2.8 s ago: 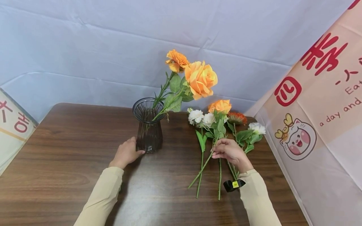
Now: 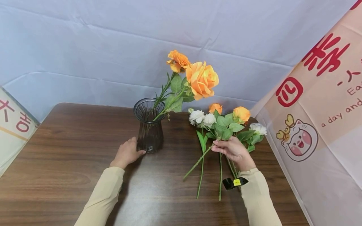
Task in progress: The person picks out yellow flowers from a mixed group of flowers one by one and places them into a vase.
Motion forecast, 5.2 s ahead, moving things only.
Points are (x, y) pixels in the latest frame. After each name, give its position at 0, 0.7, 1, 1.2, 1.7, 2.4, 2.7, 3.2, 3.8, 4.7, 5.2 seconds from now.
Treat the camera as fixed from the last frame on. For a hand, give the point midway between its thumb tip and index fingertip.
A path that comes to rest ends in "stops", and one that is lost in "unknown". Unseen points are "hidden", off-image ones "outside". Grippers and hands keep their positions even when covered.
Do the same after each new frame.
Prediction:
yellow-orange rose with round leaves: (224, 131) (228, 130) (230, 129) (230, 128) (232, 125) (235, 119) (235, 117) (235, 112) (232, 106) (228, 100) (225, 99)
right hand: (219, 142) (220, 139) (220, 137) (221, 136) (223, 131) (226, 123) (226, 120) (227, 112) (223, 105) (211, 104) (207, 105)

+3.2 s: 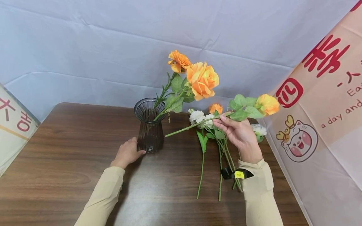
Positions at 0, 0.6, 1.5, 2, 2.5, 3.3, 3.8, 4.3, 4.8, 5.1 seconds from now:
yellow-orange rose with round leaves: (235, 112) (233, 107) (228, 101) (226, 100) (223, 97) (217, 97) (212, 96) (208, 97) (203, 100) (200, 100)
right hand: (227, 113) (224, 106) (212, 104) (207, 105) (203, 103) (196, 106) (189, 108) (186, 108) (180, 110) (176, 113)

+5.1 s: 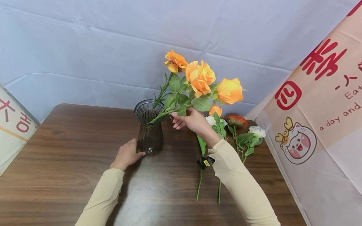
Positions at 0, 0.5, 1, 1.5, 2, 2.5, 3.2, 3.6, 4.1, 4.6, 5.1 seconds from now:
right hand: (176, 115) (173, 115) (177, 119) (183, 121) (197, 123) (210, 128) (226, 135) (230, 139) (232, 144) (231, 150) (230, 151)

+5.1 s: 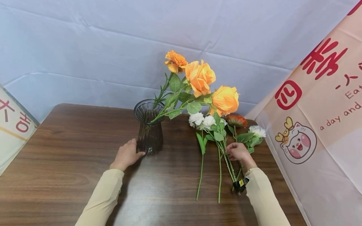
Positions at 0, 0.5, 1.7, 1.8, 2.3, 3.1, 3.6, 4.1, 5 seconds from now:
orange rose with long dark leaves: (219, 132) (220, 132) (226, 133) (227, 133) (228, 133) (229, 133) (231, 132) (232, 131) (234, 130)
right hand: (230, 151) (230, 151) (227, 151) (226, 150) (224, 147) (219, 145) (220, 141) stops

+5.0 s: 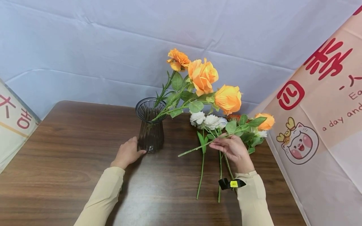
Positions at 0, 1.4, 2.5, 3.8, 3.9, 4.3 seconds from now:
orange rose with long dark leaves: (235, 130) (232, 116) (238, 108) (236, 95) (236, 93) (234, 87)
right hand: (221, 138) (218, 121) (215, 107) (201, 101) (201, 100) (200, 92)

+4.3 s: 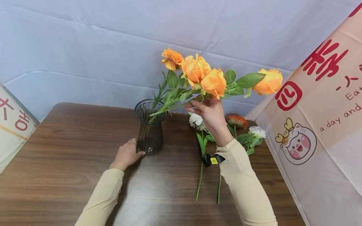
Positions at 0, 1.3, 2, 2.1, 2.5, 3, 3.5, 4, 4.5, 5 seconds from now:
orange rose with long dark leaves: (232, 89) (208, 90) (202, 90) (202, 89) (200, 89) (189, 94) stops
right hand: (199, 93) (178, 107) (174, 109) (175, 108) (175, 108) (169, 114) (170, 115) (174, 117) (179, 119) (189, 126)

